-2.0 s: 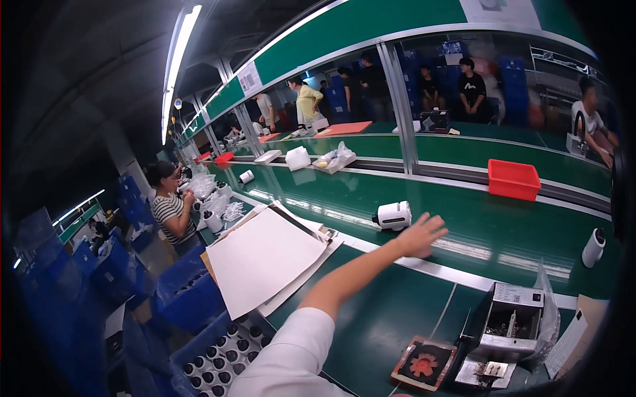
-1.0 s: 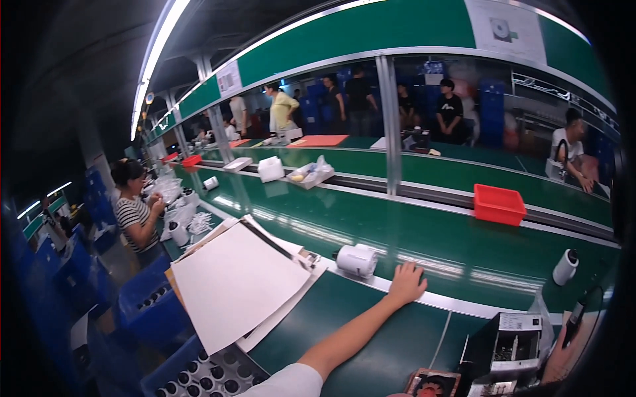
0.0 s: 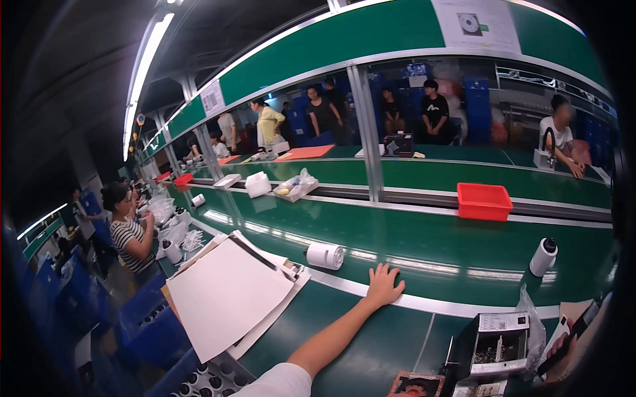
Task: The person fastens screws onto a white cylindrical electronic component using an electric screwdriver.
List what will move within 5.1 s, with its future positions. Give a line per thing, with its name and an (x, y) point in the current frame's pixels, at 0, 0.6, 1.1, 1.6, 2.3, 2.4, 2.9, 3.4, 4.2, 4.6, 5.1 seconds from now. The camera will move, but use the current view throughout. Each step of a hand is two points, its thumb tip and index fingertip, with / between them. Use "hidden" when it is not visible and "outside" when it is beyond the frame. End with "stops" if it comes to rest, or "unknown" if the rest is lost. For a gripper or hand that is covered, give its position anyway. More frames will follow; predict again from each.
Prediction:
black electric screwdriver: (570, 339) (572, 328) (573, 325) (570, 335) (559, 334) (557, 330) hidden (534, 377) (519, 371) (509, 379) (501, 387)
white cylindrical camera housing: (544, 257) (544, 257) (544, 257) (544, 257) (544, 261) (546, 262) (425, 352) (422, 390) outside stops
left hand: (403, 282)/(397, 269) (403, 281)/(397, 269) (403, 281)/(397, 267) (412, 285)/(407, 271) (494, 272)/(484, 241) (483, 267)/(474, 238) (402, 367)/(413, 298) outside/(436, 366) outside/(435, 371) stops
right hand: (576, 337)/(570, 320) (574, 334)/(560, 333) (574, 329)/(559, 341) (571, 335)/(560, 343) (554, 337)/(551, 324) (551, 334)/(549, 321) unknown

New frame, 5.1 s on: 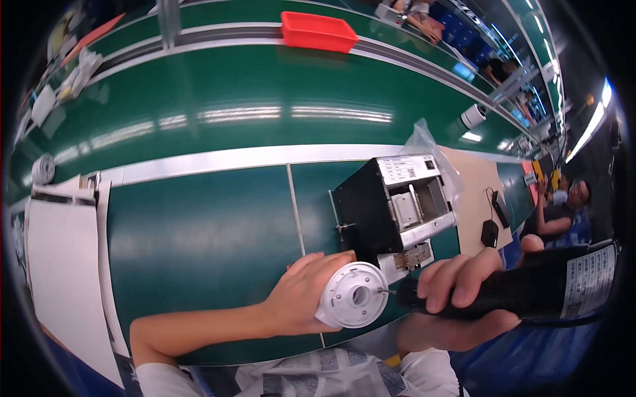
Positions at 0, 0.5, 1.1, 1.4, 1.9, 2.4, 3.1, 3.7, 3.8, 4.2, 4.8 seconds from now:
black electric screwdriver: (512, 289) (510, 259) (518, 269) (497, 248) (491, 252) (480, 258) (494, 249) (499, 307) (490, 300) (483, 289) (466, 316)
white cylindrical camera housing: (353, 296) (342, 296) (352, 295) (360, 294) (364, 294) (366, 294) (350, 297) (358, 293) (361, 292) (367, 292) (367, 291)
left hand: (339, 324)/(351, 258) (334, 323)/(335, 264) (339, 323)/(349, 257) (345, 319)/(350, 257) (347, 317)/(350, 256) (348, 321)/(350, 256) (340, 323)/(344, 258) (347, 319)/(349, 257) stops
right hand: (513, 317)/(508, 246) (495, 262)/(508, 224) (558, 300)/(551, 206) (542, 281)/(523, 169) (531, 285)/(519, 176) (517, 289)/(513, 182) (492, 252)/(499, 221) (546, 345)/(554, 211) (539, 344)/(543, 203) (530, 337)/(527, 192) (494, 370)/(516, 227)

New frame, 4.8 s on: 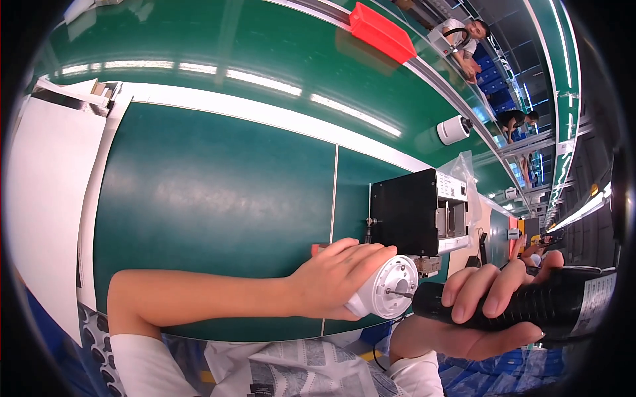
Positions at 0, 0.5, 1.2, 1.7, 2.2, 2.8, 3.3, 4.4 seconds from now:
black electric screwdriver: (519, 303) (517, 299) (522, 309) (502, 308) (519, 320) (512, 329) (509, 329) (494, 304)
white cylindrical camera housing: (387, 287) (390, 288) (369, 287) (369, 286) (377, 285) (383, 288) (388, 292) (472, 14)
left hand: (361, 307)/(392, 248) (360, 310)/(393, 248) (353, 312)/(390, 252) (349, 310)/(383, 249) (358, 309)/(391, 248) (361, 307)/(393, 250) (364, 311)/(394, 253) (245, 63)/(254, 15)
right hand: (537, 337)/(554, 249) (536, 333)/(550, 242) (534, 322)/(542, 285) (505, 320)/(514, 282) (532, 354)/(554, 271) (520, 362)/(546, 288) (519, 365)/(547, 290) (505, 310)/(510, 284)

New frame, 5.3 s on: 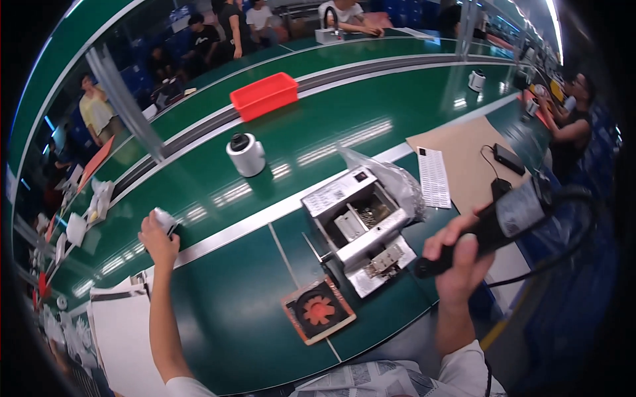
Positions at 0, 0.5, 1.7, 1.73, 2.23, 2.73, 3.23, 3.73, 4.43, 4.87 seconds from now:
black electric screwdriver: (489, 228) (438, 234) (487, 254) (491, 255) (394, 265) (376, 271) (351, 276) (426, 284) (469, 277) (311, 298)
white cylindrical camera housing: (163, 222) (113, 264) stops
white cylindrical camera housing: (245, 155) (245, 155) (320, 313) (326, 312) (333, 308) (339, 309) (340, 309) (332, 314) (338, 315) (349, 308)
left hand: (171, 237)/(151, 212) (247, 192)/(217, 167) (336, 333)/(321, 282) (339, 332)/(324, 282) (340, 333)/(311, 285) (339, 335)/(311, 286) (339, 334)/(312, 287) (337, 341)/(312, 290) (341, 338)/(314, 288) (340, 333)/(315, 285)
right hand: (465, 241)/(474, 203) (404, 259)/(423, 219) (483, 268)/(481, 226) (491, 266)/(490, 225) (355, 308)/(412, 192) (339, 299)/(395, 191) (309, 308)/(370, 204) (390, 325)/(462, 204) (457, 307)/(500, 213) (280, 327)/(332, 211)

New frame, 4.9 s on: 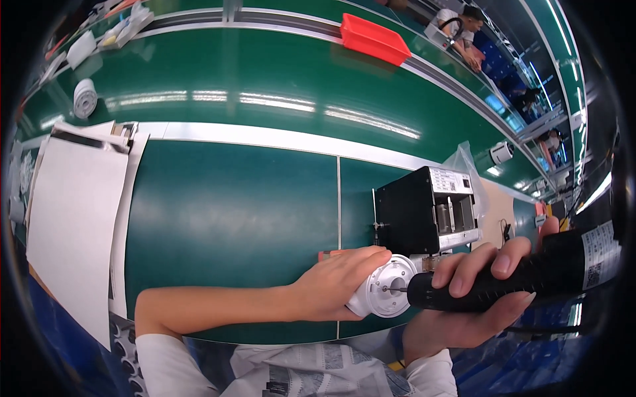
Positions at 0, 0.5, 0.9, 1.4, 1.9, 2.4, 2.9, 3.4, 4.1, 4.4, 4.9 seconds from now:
black electric screwdriver: (517, 275) (515, 273) (515, 280) (520, 287) (521, 275) (530, 293) (528, 237) (525, 246) (523, 237) (520, 233) (530, 260)
white cylindrical camera housing: (386, 286) (385, 286) (387, 286) (389, 285) (371, 288) (378, 287) (382, 286) (382, 286) (382, 286) (382, 287) (374, 287)
right hand: (530, 296)/(546, 218) (533, 294)/(548, 213) (522, 301)/(547, 220) (481, 305)/(543, 223) (513, 273)/(531, 254) (538, 302)/(548, 263) (537, 251)/(538, 190) (524, 260)/(533, 199) (528, 256)/(528, 185) (525, 252)/(528, 182) (543, 292)/(553, 216)

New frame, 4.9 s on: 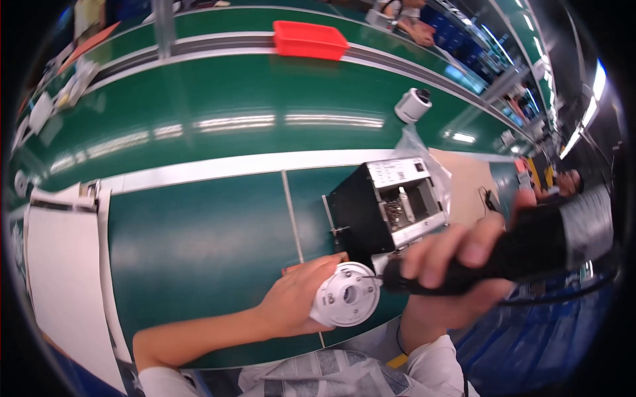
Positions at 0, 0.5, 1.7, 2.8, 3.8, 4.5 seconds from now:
black electric screwdriver: (502, 253) (487, 258) (492, 313) (491, 319) (498, 255) (498, 264)
white cylindrical camera housing: (346, 295) (341, 296) (355, 295) (354, 295) (222, 103) (195, 107)
left hand: (332, 324)/(343, 265) (333, 324)/(331, 266) (340, 319)/(346, 264) (341, 319)/(343, 260) (216, 131)/(204, 85) (217, 127)/(214, 77)
right hand: (520, 293)/(527, 194) (470, 256)/(493, 231) (504, 348)/(533, 249) (486, 357)/(525, 259) (491, 253)/(499, 232) (482, 272)/(491, 237)

